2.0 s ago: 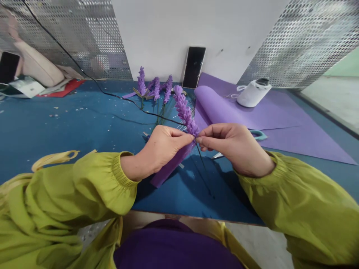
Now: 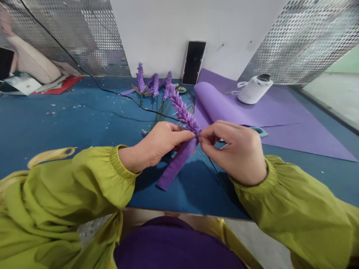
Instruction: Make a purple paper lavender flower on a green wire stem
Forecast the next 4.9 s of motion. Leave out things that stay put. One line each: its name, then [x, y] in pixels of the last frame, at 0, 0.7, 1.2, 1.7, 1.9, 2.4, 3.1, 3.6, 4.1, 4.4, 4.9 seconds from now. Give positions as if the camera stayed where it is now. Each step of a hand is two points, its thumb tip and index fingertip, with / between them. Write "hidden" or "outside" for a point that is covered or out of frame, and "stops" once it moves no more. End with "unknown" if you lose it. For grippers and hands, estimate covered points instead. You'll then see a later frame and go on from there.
left hand: [198, 136]/[189, 143] [194, 135]/[186, 145] [193, 140]/[188, 152] [196, 139]/[189, 147] [193, 139]/[184, 147] [193, 142]/[184, 151] [201, 141]/[194, 145] [198, 135]/[190, 144] [195, 137]/[185, 149] [195, 138]/[185, 150] [199, 137]/[191, 148]
right hand: [205, 138]/[203, 145] [198, 132]/[201, 138] [192, 146]/[200, 148] [195, 144]/[201, 146] [192, 142]/[199, 145] [195, 145]/[199, 147] [201, 141]/[204, 144] [202, 141]/[201, 149] [192, 140]/[198, 142] [195, 142]/[198, 142] [194, 141]/[201, 144]

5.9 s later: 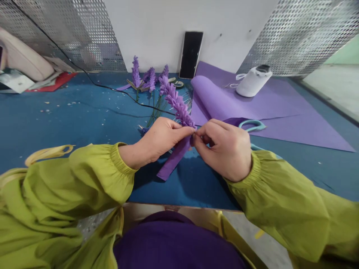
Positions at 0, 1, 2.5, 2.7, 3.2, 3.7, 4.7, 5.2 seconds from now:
left hand: [196, 130]/[180, 144] [190, 133]/[178, 148] [192, 129]/[187, 142] [193, 129]/[190, 141] [198, 130]/[194, 139] [198, 135]/[193, 140] [195, 132]/[192, 138] [198, 128]/[194, 134]
right hand: [198, 135]/[198, 142] [190, 139]/[194, 139] [192, 135]/[194, 137] [191, 137]/[193, 138] [193, 136]/[199, 138] [193, 139]/[197, 141] [216, 131]/[223, 137] [218, 128]/[221, 131]

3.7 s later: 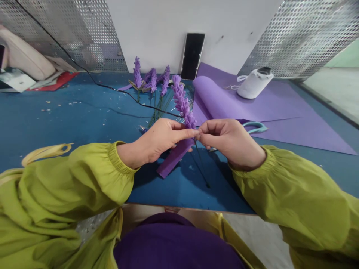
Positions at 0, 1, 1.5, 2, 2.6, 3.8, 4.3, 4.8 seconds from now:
purple paper lavender with wire stem and trailing strip: [190, 123] [187, 123] [185, 120] [208, 141] [217, 149] [212, 159] [210, 148] [213, 153]
left hand: [200, 134]/[194, 140] [197, 131]/[194, 137] [200, 127]/[196, 133] [223, 153]/[213, 159] [216, 157]/[215, 148] [195, 138]/[198, 143] [177, 116]/[168, 135] [166, 119]/[167, 114]
right hand: [194, 139]/[199, 140] [218, 130]/[226, 136] [221, 127]/[224, 130] [234, 111]/[236, 116] [214, 117]/[214, 117] [194, 146]/[204, 151] [212, 119]/[207, 124] [201, 130]/[207, 137]

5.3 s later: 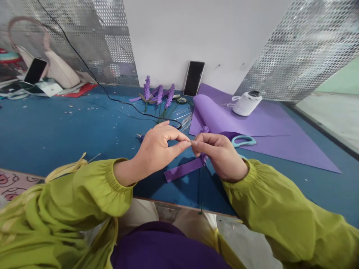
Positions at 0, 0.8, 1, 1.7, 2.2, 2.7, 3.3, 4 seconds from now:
purple paper lavender with wire stem and trailing strip: [204, 158] [202, 158] [201, 159] [200, 159] [200, 159] [203, 152] [203, 152] [200, 146]
left hand: [190, 143]/[190, 147] [191, 144]/[190, 148] [186, 145]/[189, 149] [187, 142]/[189, 146] [189, 144]/[187, 148] [169, 115]/[161, 139] [130, 119]/[128, 113] [202, 151]/[198, 157]
right hand: [189, 142]/[197, 153] [190, 142]/[196, 153] [189, 142]/[197, 155] [188, 143]/[196, 153] [187, 146]/[194, 156] [205, 127]/[211, 138] [200, 146]/[212, 152] [197, 138]/[203, 144]

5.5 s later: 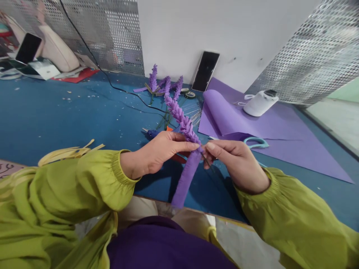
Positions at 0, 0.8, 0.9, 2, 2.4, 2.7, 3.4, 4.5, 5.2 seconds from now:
purple paper lavender with wire stem and trailing strip: [191, 136] [152, 100] [151, 99] [157, 107] [163, 113] [165, 114] [165, 114] [163, 113] [161, 112]
blue hot glue gun: [156, 135] [156, 135] [156, 135] [182, 144] [198, 150] [200, 150] [204, 155] [206, 164] [220, 145]
left hand: [205, 146]/[199, 148] [163, 105]/[163, 108] [159, 105]/[160, 108] [167, 112]/[168, 119] [170, 117]/[172, 123] [171, 118]/[173, 124] [172, 119]/[173, 125] [170, 117]/[172, 124] [168, 116]/[169, 122]
right hand: [204, 145]/[205, 158] [198, 142]/[189, 131] [189, 140]/[177, 130] unknown

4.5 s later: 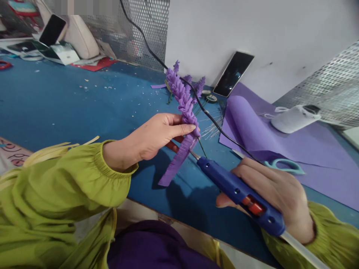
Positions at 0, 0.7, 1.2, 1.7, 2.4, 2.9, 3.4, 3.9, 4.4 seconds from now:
purple paper lavender with wire stem and trailing strip: [191, 120] [188, 118] [191, 122] [208, 135] [222, 145] [217, 144] [209, 145] stops
blue hot glue gun: [241, 194] [266, 174] [215, 160] [219, 164] [219, 164] [219, 164] [219, 164] hidden hidden
left hand: [200, 126]/[199, 133] [195, 124]/[195, 130] [200, 129]/[199, 135] [222, 147]/[216, 151] [233, 164]/[232, 160] [224, 163]/[219, 168] [222, 160]/[202, 169] [218, 158]/[201, 173] [216, 159]/[207, 171]
right hand: [220, 189]/[234, 189] [230, 178]/[242, 168] [220, 165]/[207, 146] [225, 150]/[220, 152] [221, 168]/[222, 169] [220, 162]/[226, 165] [221, 166]/[219, 176] [221, 165]/[220, 166] [213, 164]/[216, 167]

